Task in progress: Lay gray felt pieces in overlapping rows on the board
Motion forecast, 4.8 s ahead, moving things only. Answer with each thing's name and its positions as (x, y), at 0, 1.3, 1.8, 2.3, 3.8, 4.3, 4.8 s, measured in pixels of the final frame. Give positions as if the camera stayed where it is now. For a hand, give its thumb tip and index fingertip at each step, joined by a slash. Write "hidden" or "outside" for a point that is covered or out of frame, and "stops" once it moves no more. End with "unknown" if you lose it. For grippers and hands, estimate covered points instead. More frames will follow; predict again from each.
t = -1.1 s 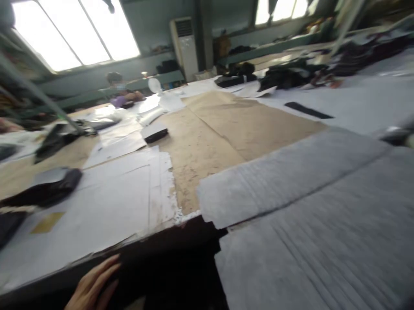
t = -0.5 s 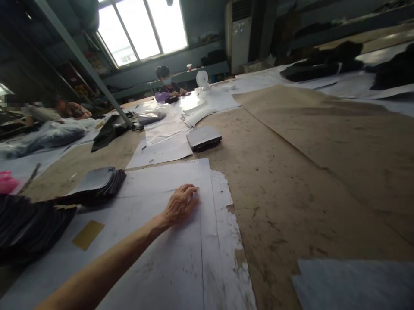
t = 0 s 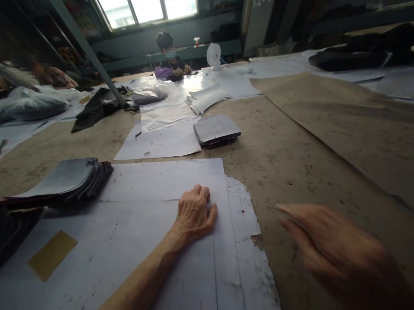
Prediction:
bunch of gray and maroon felt pieces: (217, 128) (214, 130) (216, 113) (245, 211) hidden hidden hidden
left hand: (213, 205)/(210, 202) (211, 203)/(211, 203) (210, 202)/(210, 202) (201, 194)/(217, 193) outside unknown
right hand: (288, 225)/(277, 217) (217, 143)/(216, 139) (222, 121)/(226, 116) (289, 206)/(278, 208) unknown

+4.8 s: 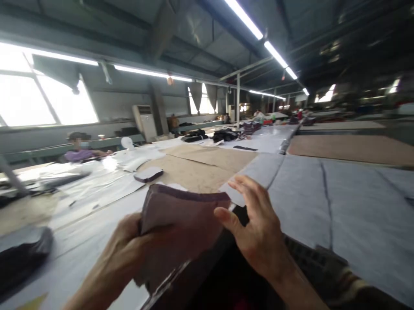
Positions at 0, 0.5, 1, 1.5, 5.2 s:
bunch of gray and maroon felt pieces: (181, 232) (186, 267) (152, 280) (159, 292) hidden
left hand: (172, 224)/(169, 231) (174, 251)/(175, 250) unknown
right hand: (216, 207)/(231, 182) (212, 225)/(208, 223) (214, 260)/(207, 286) (216, 261)/(205, 269) unknown

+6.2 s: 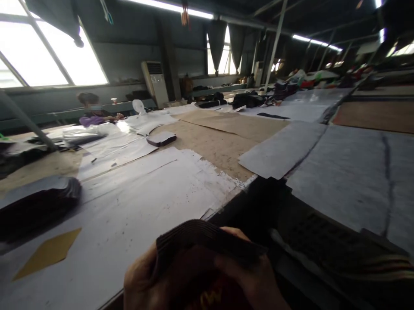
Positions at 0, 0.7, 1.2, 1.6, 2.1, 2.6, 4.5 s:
bunch of gray and maroon felt pieces: (207, 271) (201, 258) (202, 264) (199, 258) (208, 267) (207, 259) (205, 275)
left hand: (191, 260)/(182, 258) (192, 253)/(183, 266) (188, 251)/(184, 244) (180, 249)/(180, 247) (181, 253)/(185, 245) (185, 252)/(189, 243) unknown
right hand: (220, 256)/(219, 234) (216, 242)/(216, 235) (222, 233)/(215, 232) (216, 245)/(214, 234) (220, 245)/(213, 226) (222, 245)/(215, 226) (232, 265)/(222, 251)

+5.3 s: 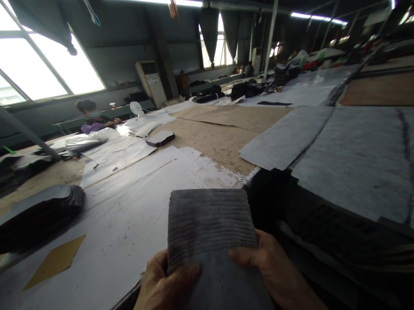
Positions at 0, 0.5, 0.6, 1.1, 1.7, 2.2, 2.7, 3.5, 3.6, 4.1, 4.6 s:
bunch of gray and maroon felt pieces: (213, 254) (174, 225) (175, 223) (174, 217) (174, 215) (173, 212) (174, 226) (182, 243) (205, 265) outside outside
left hand: (196, 261)/(198, 255) (160, 211)/(160, 208) (160, 211)/(161, 208) (160, 210)/(160, 207) (160, 209)/(160, 206) (160, 209)/(161, 205) (159, 206)/(158, 204) (158, 244)/(164, 229) (176, 271)/(179, 241) outside/(255, 286) (255, 309)/(258, 277)
right hand: (231, 252)/(226, 235) (191, 196)/(195, 174) (190, 196)/(191, 175) (190, 192)/(186, 175) (190, 192)/(183, 179) (189, 191)/(187, 182) (185, 202)/(182, 191) (213, 219)/(201, 217) (230, 245)/(219, 238) outside outside

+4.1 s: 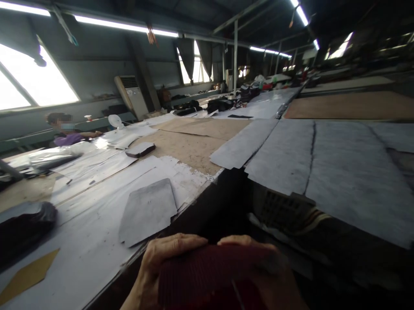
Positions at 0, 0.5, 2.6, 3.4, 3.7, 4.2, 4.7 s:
bunch of gray and maroon felt pieces: (217, 277) (207, 278) (219, 263) (220, 250) (222, 248) (222, 256) (224, 252)
right hand: (236, 268)/(224, 248) (249, 283)/(236, 254) (230, 257)/(222, 248) (234, 247)/(229, 234) (239, 240)/(232, 233) (245, 243)/(238, 233) (244, 240)/(236, 230)

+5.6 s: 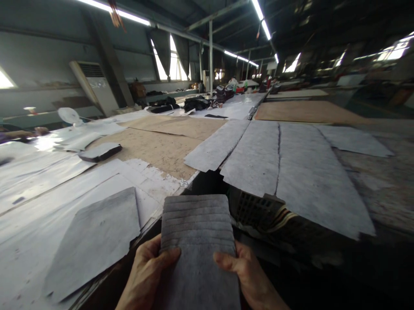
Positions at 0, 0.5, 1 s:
bunch of gray and maroon felt pieces: (198, 254) (204, 255) (202, 266)
left hand: (183, 248)/(186, 236) (178, 240)/(186, 238) (177, 248)/(180, 234)

